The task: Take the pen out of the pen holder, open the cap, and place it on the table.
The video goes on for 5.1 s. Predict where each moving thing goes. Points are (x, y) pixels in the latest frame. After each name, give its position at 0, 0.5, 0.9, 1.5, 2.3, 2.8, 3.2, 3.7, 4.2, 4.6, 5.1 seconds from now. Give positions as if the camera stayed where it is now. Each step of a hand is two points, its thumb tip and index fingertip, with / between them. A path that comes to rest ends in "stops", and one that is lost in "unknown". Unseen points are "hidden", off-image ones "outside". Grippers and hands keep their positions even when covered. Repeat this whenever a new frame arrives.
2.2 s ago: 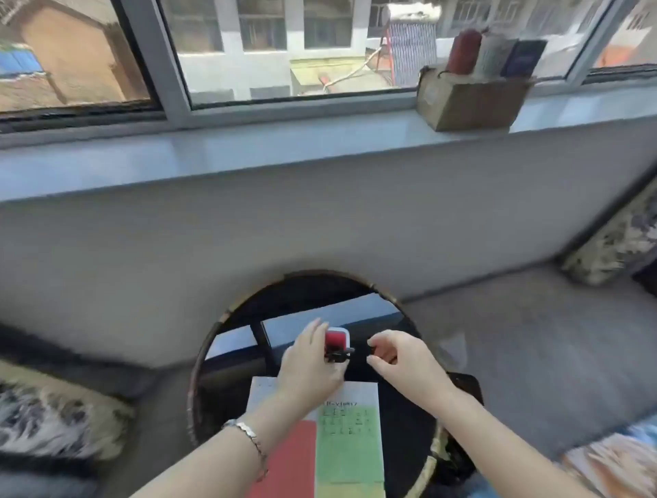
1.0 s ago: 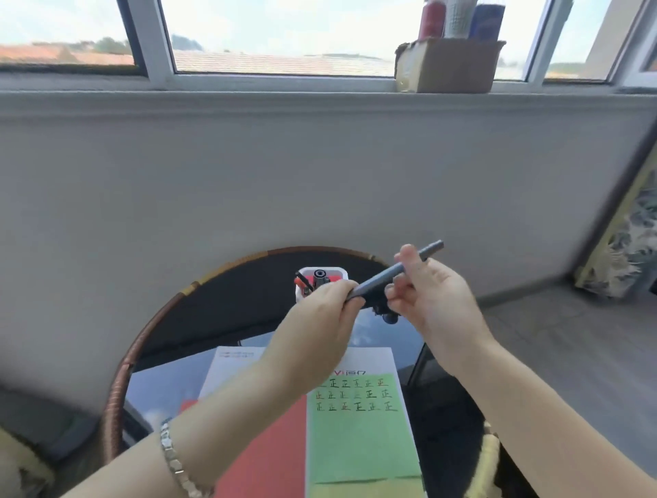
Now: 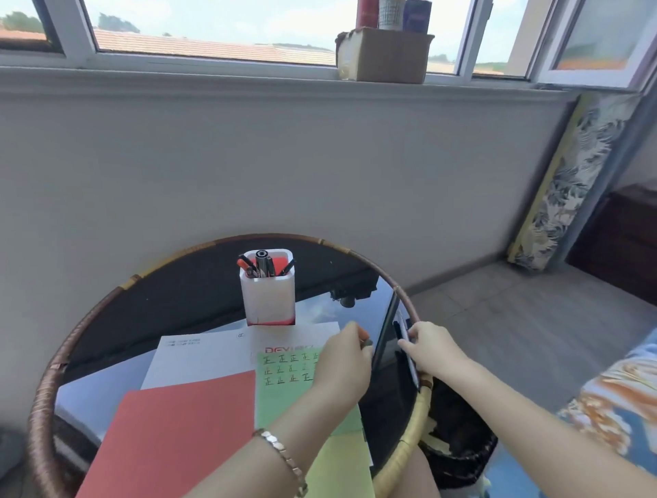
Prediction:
gray pen: (409, 352) (382, 335) stops
slim black marker: (286, 268) (286, 268) (285, 267) (308, 241) (349, 269) (376, 338) (384, 342) (369, 335) (338, 322) stops
black marker cap: hidden hidden hidden (266, 267) (307, 310) (324, 329) (331, 331) (340, 335) (349, 339) stops
slim black marker: hidden hidden hidden (271, 266) (271, 266) (271, 266) (271, 266) (270, 264) (270, 226) (305, 247) (333, 263)
black marker cap: hidden hidden hidden hidden hidden hidden hidden hidden hidden (278, 274) (281, 291)
left hand: (365, 337)/(365, 334) (366, 316)/(362, 310) (243, 278)/(250, 266) (293, 273)/(308, 275) (302, 296)/(303, 308) (333, 332)/(326, 334) (374, 340)/(363, 339) (249, 309)/(258, 308) (248, 278)/(246, 250) (292, 276)/(297, 283) (305, 283)/(307, 301)
right hand: (399, 336)/(407, 340) (375, 292)/(374, 285) (286, 263)/(286, 263) (297, 233)/(295, 243) (346, 260)/(339, 257) (366, 323)/(366, 325) (382, 320)/(375, 319) (261, 259)/(269, 241) (280, 198)/(277, 203) (281, 257)/(276, 266) (307, 274)/(304, 268)

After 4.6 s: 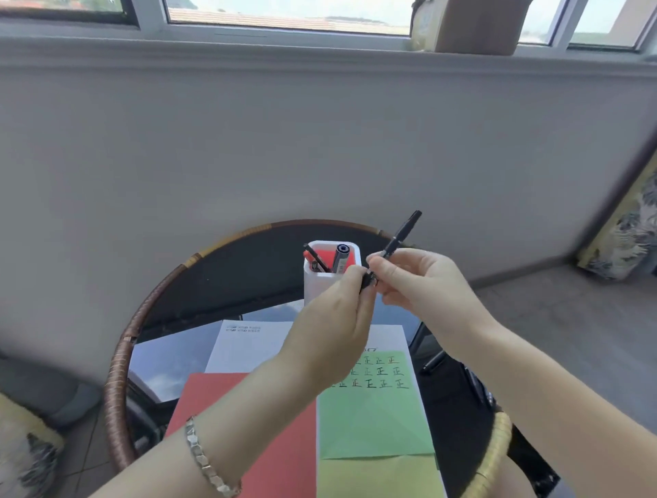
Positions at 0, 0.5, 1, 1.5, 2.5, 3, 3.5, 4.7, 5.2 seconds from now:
slim black marker: (392, 247) (422, 268) (447, 290) (425, 347) (437, 354) (449, 361) stops
black marker cap: (366, 279) (364, 295) (361, 307) (394, 335) (436, 360) stops
thick black marker: (341, 258) (341, 258) (341, 258) (341, 258) (347, 251) (384, 235) (451, 272) (423, 331) (430, 345)
thick black marker cap: hidden hidden hidden hidden hidden (342, 260) hidden (373, 333) (413, 343)
left hand: (374, 279)/(376, 287) (392, 290)/(382, 306) (360, 305)/(370, 292) (397, 327)/(392, 328) (326, 283)/(336, 280) (364, 265)/(364, 243) (411, 296)/(397, 310) (377, 328)/(372, 330) (399, 328)/(400, 308)
right hand: (365, 258)/(359, 268) (392, 278)/(392, 273) (441, 276)/(444, 258) (411, 334)/(411, 331) (339, 230)/(348, 225) (413, 204)/(411, 207) (413, 262)/(416, 289) (404, 322)/(408, 316) (418, 298)/(402, 289)

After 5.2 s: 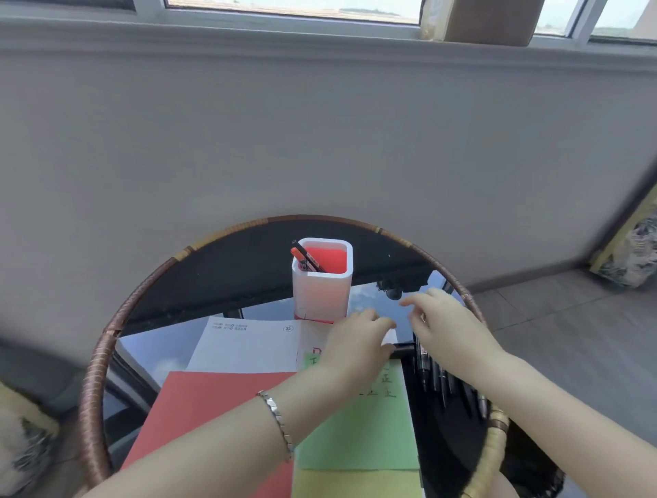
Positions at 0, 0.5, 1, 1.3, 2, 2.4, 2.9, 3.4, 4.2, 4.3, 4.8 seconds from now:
slim black marker: (305, 255) (299, 247) (354, 232) (398, 260) (404, 280) (395, 313) (397, 332) (390, 342) stops
black marker cap: hidden hidden (311, 255) hidden hidden hidden (371, 329) (372, 343) stops
red marker: (301, 258) (301, 258) (301, 258) (301, 258) (301, 258) (301, 258) (301, 258) (301, 258) (372, 237) (381, 258) (393, 275)
left hand: (390, 333)/(393, 312) (277, 293)/(288, 274) (319, 260)/(337, 244) (366, 285)/(371, 300) (383, 298)/(385, 313) (326, 305)/(326, 296) (371, 324)/(362, 326) (315, 307)/(323, 302) (340, 267)/(346, 273) (347, 283)/(354, 297) (369, 296)/(361, 307)
right hand: (410, 302)/(395, 292) (297, 249)/(304, 265) (392, 186)/(380, 200) (381, 255)/(370, 265) (393, 280)/(390, 275) (398, 283)/(413, 268) (397, 301)/(399, 301) (308, 261)/(311, 249) (358, 229)/(355, 248) (360, 256)/(354, 272) (374, 272)/(363, 285)

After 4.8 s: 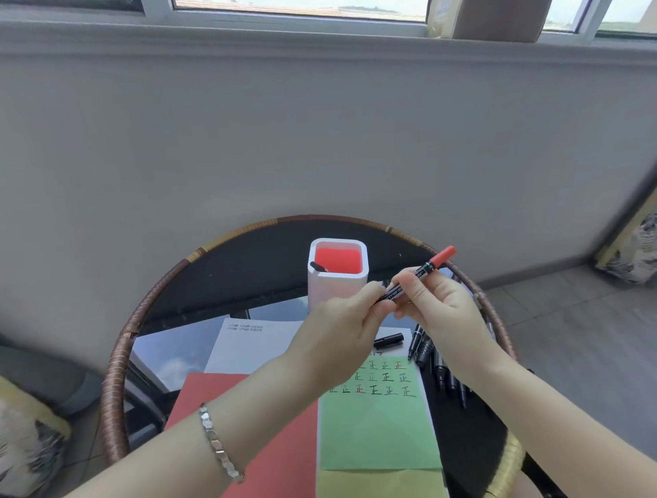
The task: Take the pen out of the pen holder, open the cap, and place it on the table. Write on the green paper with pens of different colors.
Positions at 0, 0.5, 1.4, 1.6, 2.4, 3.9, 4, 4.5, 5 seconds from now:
red marker: (416, 275) (383, 307) (379, 330) stops
red marker cap: hidden (321, 305) (361, 335) stops
slim black marker: (318, 267) (318, 267) (318, 267) (318, 267) (407, 301) (437, 391) (425, 393) (394, 378) (391, 380)
black marker cap: hidden hidden hidden hidden (362, 323) (265, 350) stops
left hand: (390, 296)/(381, 308) (322, 309)/(330, 291) (354, 323)/(349, 328) (302, 306)/(315, 303) (367, 320)/(374, 326) (333, 476)/(339, 442) (338, 477)/(341, 442) stops
right hand: (395, 272)/(385, 285) (383, 280)/(386, 276) (350, 271)/(346, 253) (312, 264)/(317, 255) (377, 284)/(378, 305) (401, 359)/(380, 369) (376, 359)/(364, 377) (349, 374)/(362, 398) (345, 375)/(355, 390)

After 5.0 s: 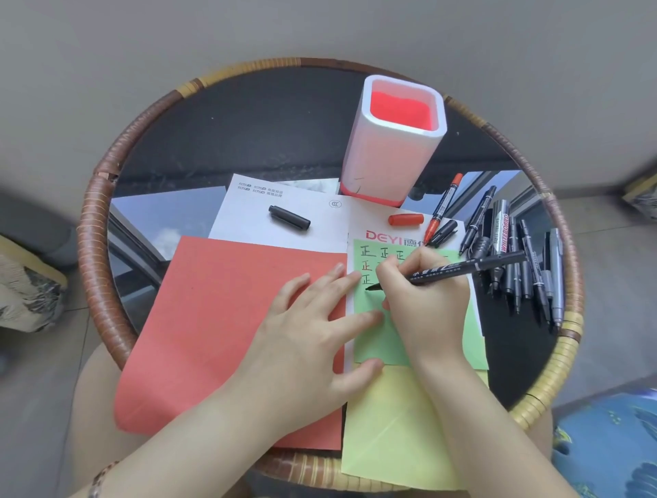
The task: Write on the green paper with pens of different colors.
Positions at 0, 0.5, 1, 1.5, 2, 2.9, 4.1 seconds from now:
red marker: (442, 208) (442, 208) (442, 208) (442, 208) (442, 208) (442, 208) (431, 218)
slim black marker: (447, 272) (445, 271) (446, 271) (445, 271) (445, 271) (448, 216) (314, 227)
right hand: (390, 259)/(399, 278) (392, 262)/(403, 279) (389, 267)/(407, 294) (386, 264)/(403, 291) (391, 271)/(409, 295) (447, 228)/(423, 193) (450, 206)/(427, 193)

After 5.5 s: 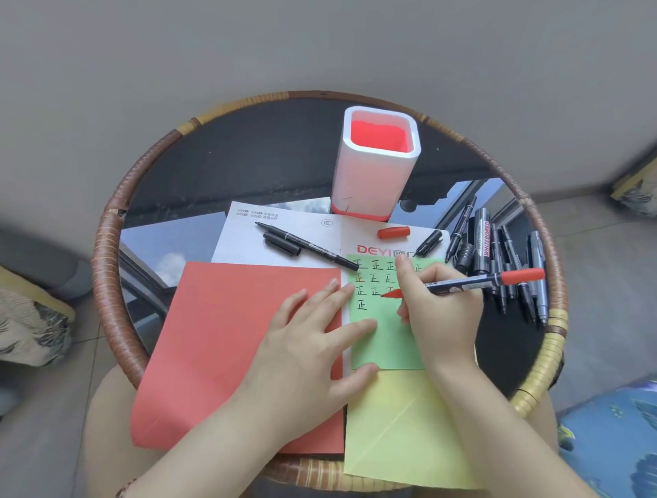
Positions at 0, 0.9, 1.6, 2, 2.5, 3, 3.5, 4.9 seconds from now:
red marker: (462, 283) (448, 283) (452, 284) (447, 283) (454, 283) (457, 286) (446, 238) (416, 236)
left hand: (374, 367)/(372, 336) (375, 368)/(373, 334) (376, 368)/(373, 334) (377, 366)/(374, 334) (376, 368)/(373, 333) (376, 351)/(359, 343) (377, 353)/(363, 344) (378, 353)/(369, 341)
right hand: (402, 254)/(410, 297) (396, 270)/(400, 300) (397, 276)/(403, 302) (389, 274)/(398, 302) (399, 279)/(409, 308) (440, 259)/(423, 243) (457, 249)/(440, 223) (472, 237)/(454, 227)

